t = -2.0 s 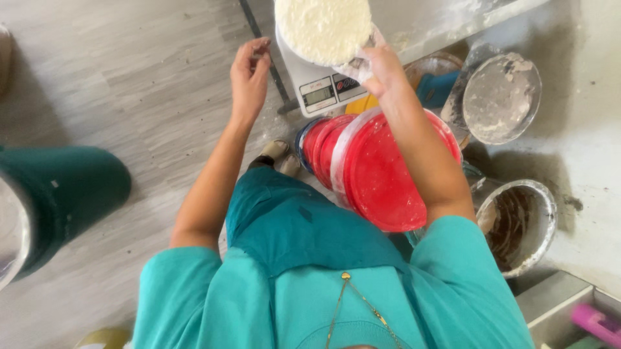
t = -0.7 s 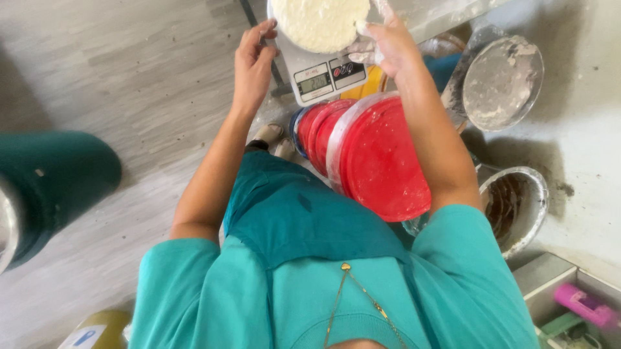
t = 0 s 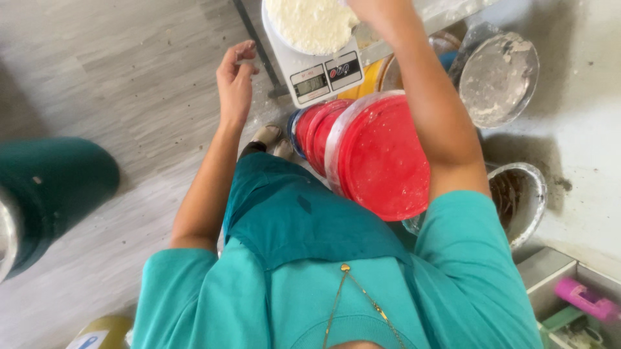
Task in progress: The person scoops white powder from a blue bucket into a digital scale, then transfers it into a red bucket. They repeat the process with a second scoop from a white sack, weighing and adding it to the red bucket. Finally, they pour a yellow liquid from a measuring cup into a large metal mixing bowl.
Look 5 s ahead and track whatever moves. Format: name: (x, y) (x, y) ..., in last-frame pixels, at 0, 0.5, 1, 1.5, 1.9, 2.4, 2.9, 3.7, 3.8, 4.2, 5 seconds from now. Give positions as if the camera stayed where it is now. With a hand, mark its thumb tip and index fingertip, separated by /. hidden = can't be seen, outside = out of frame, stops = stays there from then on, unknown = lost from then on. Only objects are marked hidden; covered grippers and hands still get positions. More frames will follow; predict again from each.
shallow metal flour pan: (310, 17) (310, 17) (310, 17) (312, 7) (316, 4) (398, 41) (509, 220) (482, 204) (483, 203) (486, 204) (495, 208)
left hand: (247, 66)/(252, 43) (227, 86)/(233, 69) (230, 105)/(236, 94) (271, 73)/(260, 48) (287, 74)/(267, 36) (270, 69)/(262, 44) (230, 92)/(223, 91) (260, 190)/(254, 183) (260, 194)/(254, 188) (256, 197)/(251, 192) (258, 207)/(256, 199)

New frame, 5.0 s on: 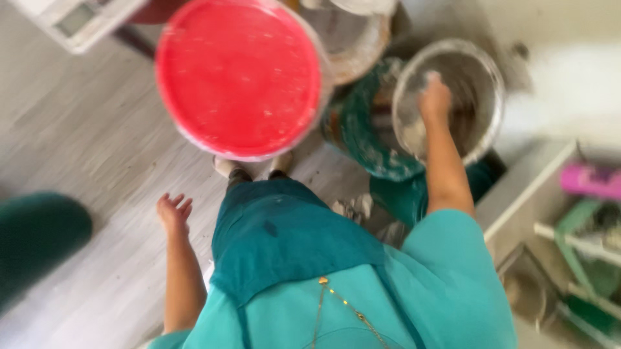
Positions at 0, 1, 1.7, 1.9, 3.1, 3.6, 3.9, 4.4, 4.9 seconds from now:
shallow metal flour pan: (423, 109) (445, 121) (387, 55) (339, 34) (239, 57) (239, 57) (239, 57) (239, 57) (233, 35)
white digital scale: (82, 16) (82, 16) outside (141, 23) (253, 89) stops
left hand: (163, 196)/(166, 191) (96, 101)/(94, 92) (74, 40)/(76, 35) (121, 74)/(124, 66) (146, 105)/(143, 95) (131, 98)/(125, 86) (137, 121)/(133, 113) (149, 103)/(150, 96) (161, 75)/(175, 81)
right hand: (425, 90)/(429, 76) (470, 114)/(486, 99) (394, 94)/(399, 80) (362, 75)/(373, 56) (338, 47)/(336, 40) (494, 93)/(495, 83) (430, 113)/(434, 107) (421, 88)/(426, 78) (317, 50)/(307, 49)

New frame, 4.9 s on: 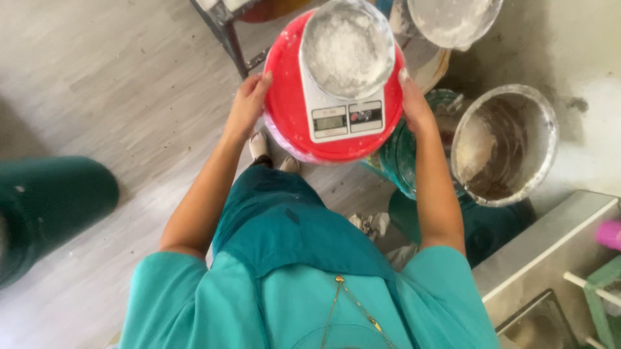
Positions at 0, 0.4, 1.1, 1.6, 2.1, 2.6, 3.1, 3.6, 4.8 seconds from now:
shallow metal flour pan: (347, 49) (347, 49) (342, 45) (234, 112) (221, 113) (230, 99) (230, 98) (230, 98) hidden
white digital scale: (343, 99) (345, 100) (339, 103) (233, 151) (219, 137) (226, 120) (225, 118) (225, 118) hidden
red lidded bucket with plastic liner: (332, 97) (332, 98) (321, 103) (233, 146) (222, 133) (227, 118) (223, 114) stops
left hand: (266, 74)/(272, 80) (268, 69)/(272, 79) (262, 66)/(270, 75) (166, 105)/(182, 111) (176, 100)/(189, 106) (192, 80)/(205, 87) (191, 85)/(185, 85) (257, 166)/(256, 167) (495, 318)/(502, 323)
right hand: (403, 73)/(390, 70) (404, 71)/(389, 63) (400, 76)/(388, 74) (287, 130)/(284, 129) (255, 125)/(257, 126) (259, 113)/(260, 113) (281, 160)/(284, 159) (303, 266)/(301, 261) outside

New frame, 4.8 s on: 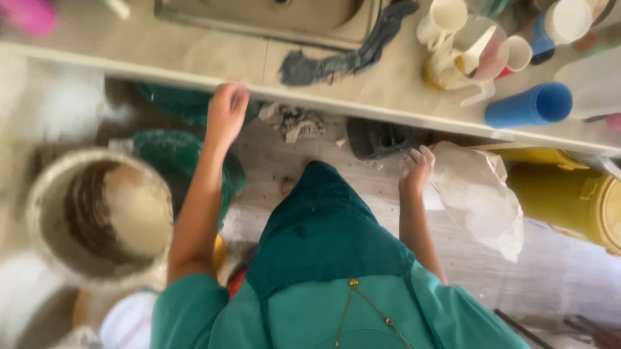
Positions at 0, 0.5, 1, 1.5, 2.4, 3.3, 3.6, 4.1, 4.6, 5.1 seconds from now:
black jerrycan: (381, 138) (381, 138) (381, 138) (381, 138) (381, 138) (381, 138) (381, 138) (381, 138) (389, 141) (393, 160)
small white measuring scoop: (474, 53) (474, 53) (474, 53) hidden hidden hidden (395, 54) (400, 69) stops
right hand: (420, 155)/(423, 148) (420, 39)/(422, 30) (506, 45)/(513, 42) (469, 202)/(479, 198) (427, 242)/(428, 239) (419, 223)/(421, 219) (413, 232)/(415, 228) (402, 261)/(401, 257) (339, 265)/(337, 263) (375, 258)/(373, 256)

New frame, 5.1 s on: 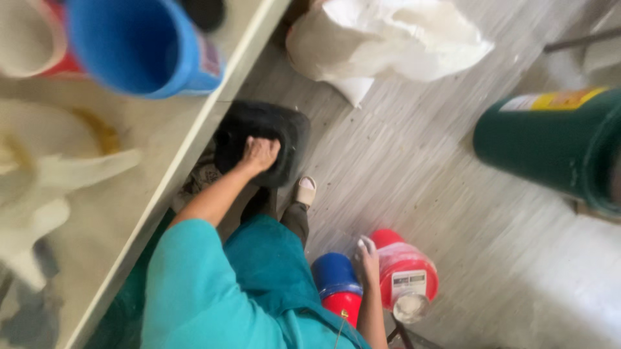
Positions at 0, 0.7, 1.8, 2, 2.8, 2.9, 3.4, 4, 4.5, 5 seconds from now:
black jerrycan: (262, 142) (321, 287) outside outside outside outside outside outside outside (303, 213)
left hand: (278, 142)/(274, 149) outside unknown
right hand: (359, 239)/(359, 232) (474, 317)/(431, 278) outside outside outside outside outside outside outside (401, 254)/(389, 249)

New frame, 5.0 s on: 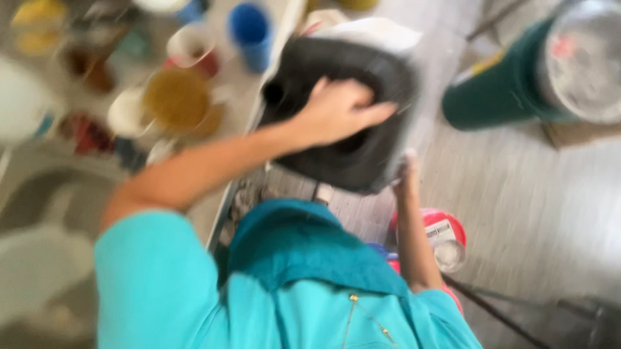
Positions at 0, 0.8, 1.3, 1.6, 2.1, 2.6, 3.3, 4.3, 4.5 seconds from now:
black jerrycan: (340, 111) (282, 150) (276, 143) (274, 156) stops
small white measuring scoop: (165, 151) (165, 151) (165, 151) (165, 151) (165, 151) (172, 162) (175, 162) (212, 318) outside
clear plastic measuring jug: (180, 101) (180, 101) (180, 101) (180, 101) (180, 101) (173, 103) (180, 101) (158, 229) (161, 319)
left hand: (385, 115)/(356, 122) (313, 144)/(301, 144) (309, 144)/(299, 138) (323, 168)/(320, 159) (196, 176)/(192, 166) (176, 186)/(187, 188) (184, 183)/(197, 183) (233, 320)/(238, 307) outside
right hand: (409, 149)/(400, 151) (384, 252)/(376, 253) (376, 231)/(371, 231) (381, 209)/(377, 206) (291, 132)/(283, 118) (212, 93)/(218, 101) (216, 85)/(224, 96) (163, 188)/(169, 190) (153, 285)/(161, 285)

